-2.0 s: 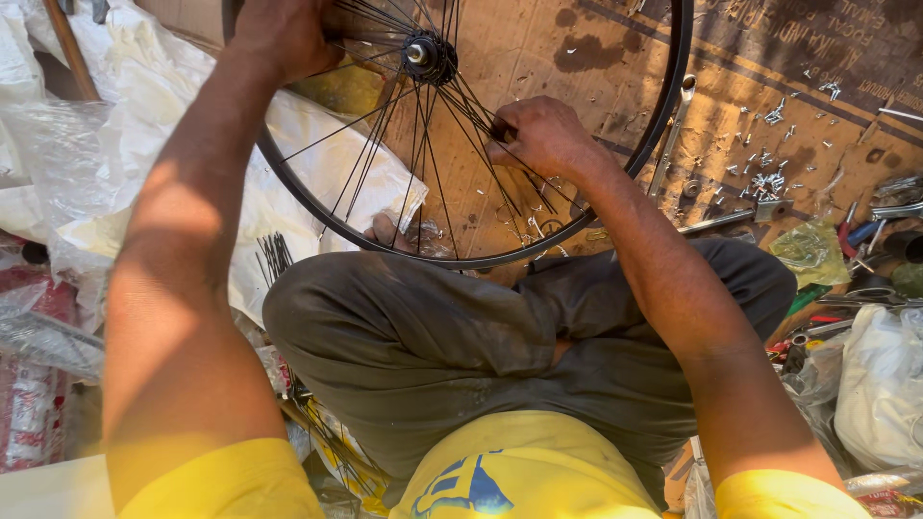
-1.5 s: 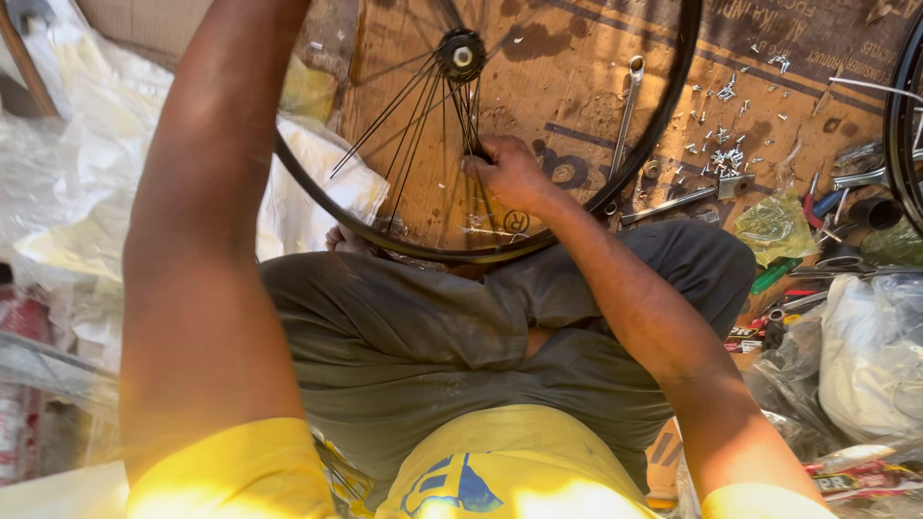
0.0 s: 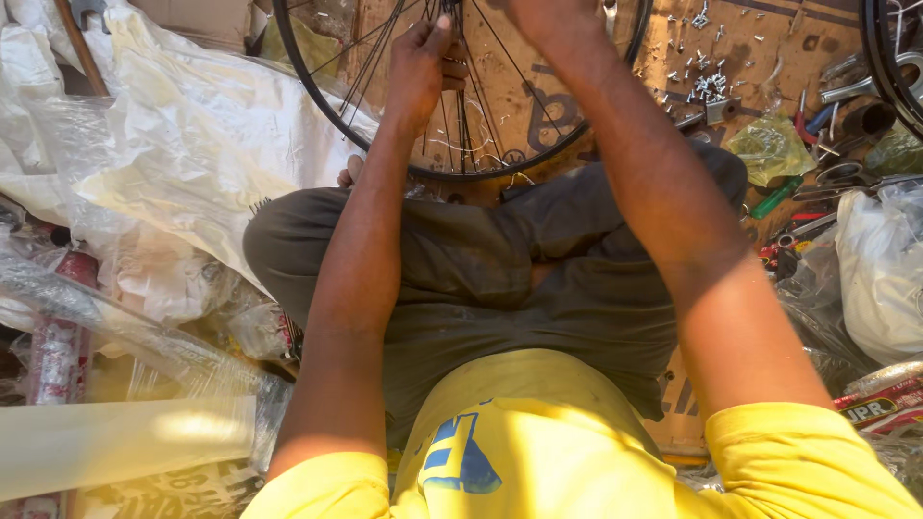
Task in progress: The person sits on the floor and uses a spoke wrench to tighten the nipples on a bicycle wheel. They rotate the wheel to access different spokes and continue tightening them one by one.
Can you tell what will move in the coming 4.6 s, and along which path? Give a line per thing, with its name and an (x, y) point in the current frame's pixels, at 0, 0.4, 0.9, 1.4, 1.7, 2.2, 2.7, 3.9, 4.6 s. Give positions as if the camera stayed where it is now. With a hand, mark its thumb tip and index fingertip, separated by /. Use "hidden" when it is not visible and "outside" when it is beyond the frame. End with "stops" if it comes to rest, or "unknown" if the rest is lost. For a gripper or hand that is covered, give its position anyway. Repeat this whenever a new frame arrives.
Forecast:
black spoked bicycle wheel: (450, 17) outside outside outside (454, 50) (456, 63) (414, 59) (414, 66) (408, 67)
left hand: (444, 26)/(452, 47) (442, 23)/(443, 25) (446, 25)/(444, 26) (481, 40)/(481, 33) (514, 106)/(515, 119) (531, 133)/(526, 147) (530, 97)/(527, 113) (536, 103)/(526, 99) (528, 104)/(523, 98)
right hand: (501, 26)/(513, 17) (464, 106)/(461, 94) (459, 31)/(455, 23) (513, 136)/(519, 125) (588, 109)/(621, 116) (603, 100)/(610, 111) (665, 41)/(651, 48) (566, 141)/(567, 131) (543, 141)/(547, 138)

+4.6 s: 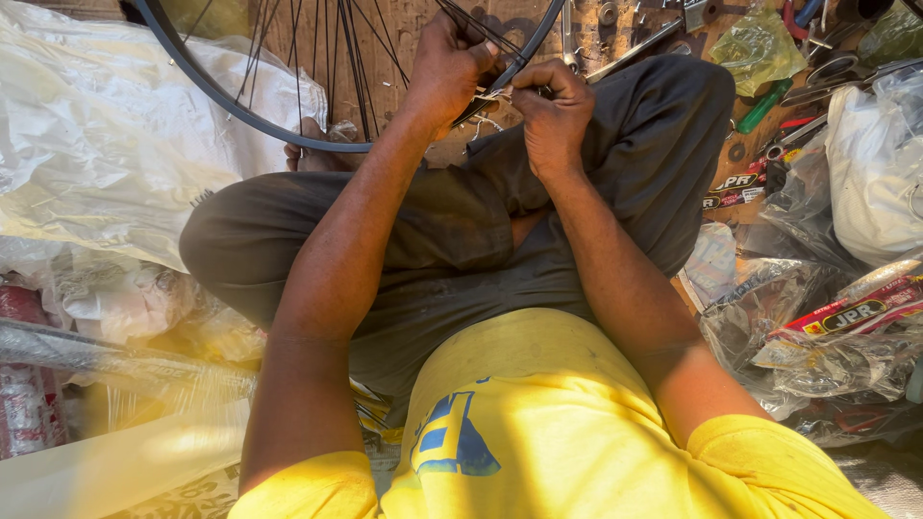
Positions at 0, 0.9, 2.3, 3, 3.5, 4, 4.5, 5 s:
black spoked bicycle wheel: (343, 22) (346, 19) outside outside outside (371, 17) (369, 30) (365, 42)
left hand: (489, 45)/(481, 40) (478, 39)/(461, 35) (496, 56)/(485, 69) (500, 87)/(485, 98) (472, 132)/(456, 134) (464, 132)/(458, 136) (465, 132)/(457, 121) (458, 127)/(448, 132)
right hand: (512, 87)/(516, 83) (509, 86)/(510, 79) (506, 90)/(509, 78) (607, 14)/(604, 1) (637, 9)/(621, 9) (625, 11)/(613, 5) (590, 11)/(586, 20) (588, 11)/(584, 14)

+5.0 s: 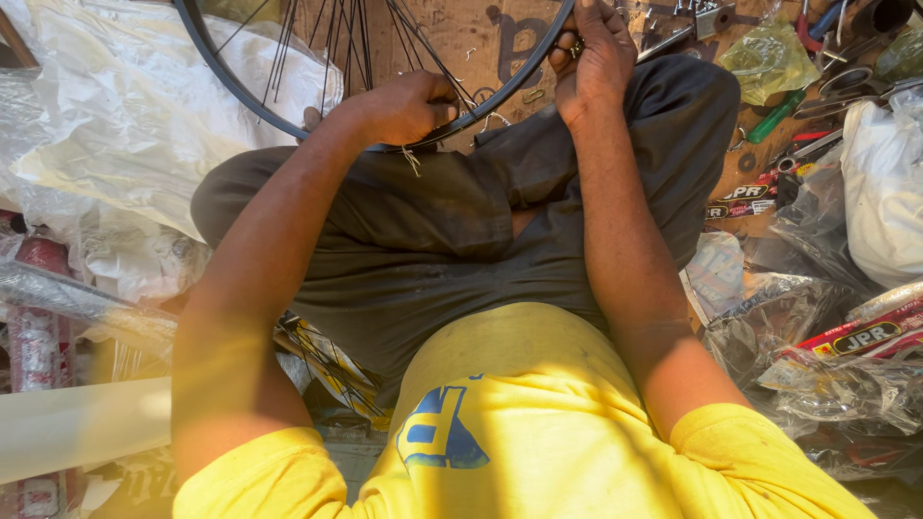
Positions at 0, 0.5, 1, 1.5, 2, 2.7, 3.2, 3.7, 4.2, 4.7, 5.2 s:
black spoked bicycle wheel: (368, 22) (374, 21) (358, 13) (360, 20) (361, 25) outside outside outside outside outside outside
left hand: (456, 112)/(447, 117) (428, 74)/(439, 64) (435, 34)/(429, 27) (502, 27)/(502, 28) (452, 33)/(437, 13) (503, 55)/(504, 73) (509, 59)/(506, 59) (507, 49)/(510, 44) (502, 49)/(497, 39) (520, 46)/(512, 54) (516, 51)/(510, 62)
right hand: outside/(585, 3) (573, 4)/(570, 7) (559, 15)/(559, 14) (559, 13)/(556, 13) (561, 15)/(560, 16) (581, 37)/(577, 28) (595, 34)/(587, 28) (541, 78)/(550, 67) (537, 85)/(544, 71) (540, 84)/(545, 76) (537, 87)/(549, 77)

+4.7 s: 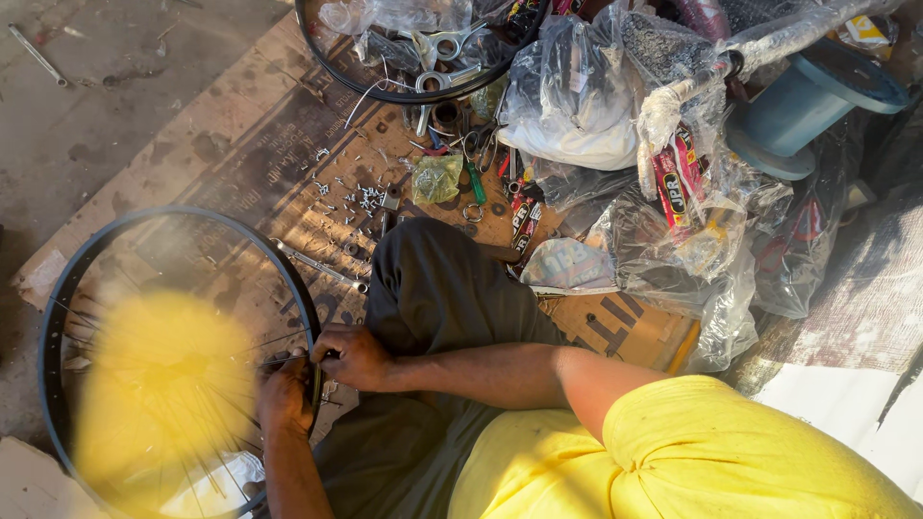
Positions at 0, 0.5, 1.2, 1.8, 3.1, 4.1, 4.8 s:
black spoked bicycle wheel: (173, 372) (177, 370) (183, 363) (174, 368) (189, 424) (202, 424) (190, 418)
left hand: (301, 347)/(301, 356) (302, 352)/(305, 361) (308, 348)/(307, 357) (306, 360)/(318, 359) (290, 362)/(293, 363) (305, 348)/(300, 346) (309, 352)/(302, 349)
right hand: (326, 357)/(321, 354) (325, 362)/(321, 355) (321, 363)/(330, 337) (327, 366)/(323, 350) (307, 378)/(305, 370) (307, 372)/(310, 367) (313, 362)/(311, 361)

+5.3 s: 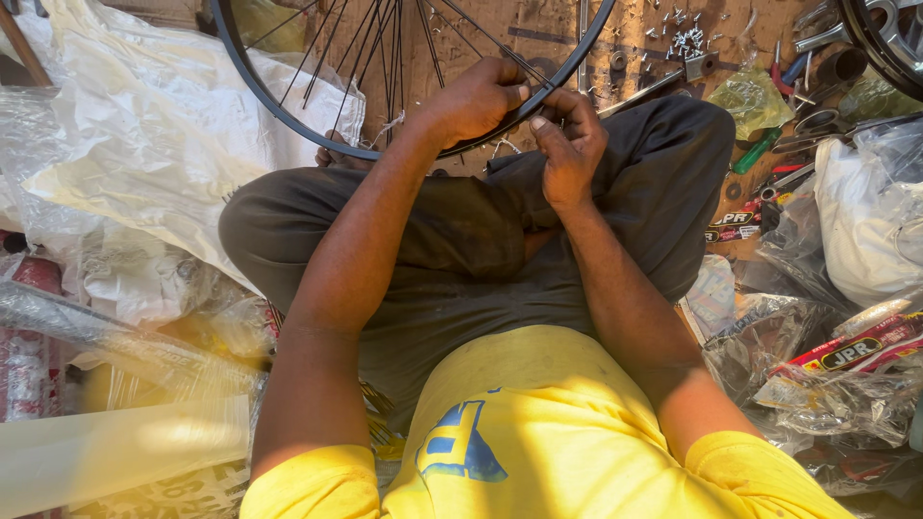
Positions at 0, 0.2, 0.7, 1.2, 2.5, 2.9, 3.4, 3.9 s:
black spoked bicycle wheel: (407, 22) (407, 17) (407, 3) outside outside outside outside outside
left hand: (533, 88)/(532, 104) (534, 84)/(516, 102) (523, 80)/(503, 104) (543, 82)/(524, 107) (471, 54)/(456, 33) (461, 13)/(467, 13) (459, 3)/(459, 12) (467, 15)/(459, 25)
right hand: (541, 119)/(544, 102) (543, 116)/(543, 102) (543, 118)/(542, 102) (560, 108)/(557, 103) (581, 89)/(598, 92) (550, 94)/(559, 98) (560, 82)/(563, 82) outside

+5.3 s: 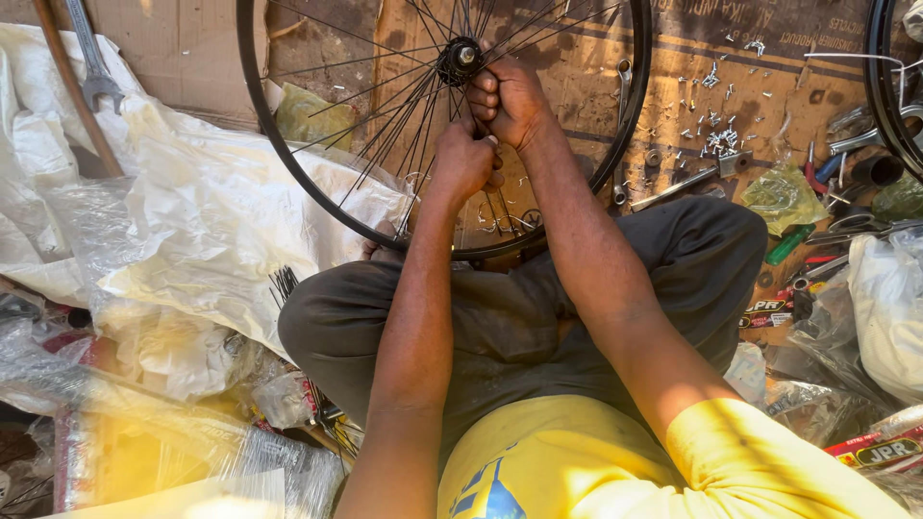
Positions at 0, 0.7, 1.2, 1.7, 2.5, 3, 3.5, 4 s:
black spoked bicycle wheel: (456, 62) (456, 60) (446, 64) (446, 74) (425, 153) (416, 153) (416, 158) (418, 150)
left hand: (491, 137)/(492, 135) (484, 140)/(488, 135) (496, 118)/(481, 122) (500, 215)/(491, 211) (527, 184)/(513, 182) (527, 169)/(524, 175) (529, 171)/(524, 179) (519, 169)/(507, 172)
right hand: (484, 46)/(483, 58) (488, 38)/(483, 47) (519, 217)/(536, 185) (596, 200)/(596, 185) (580, 194)/(584, 181) (534, 214)/(545, 215) (537, 208)/(548, 213) (535, 211)/(553, 203)

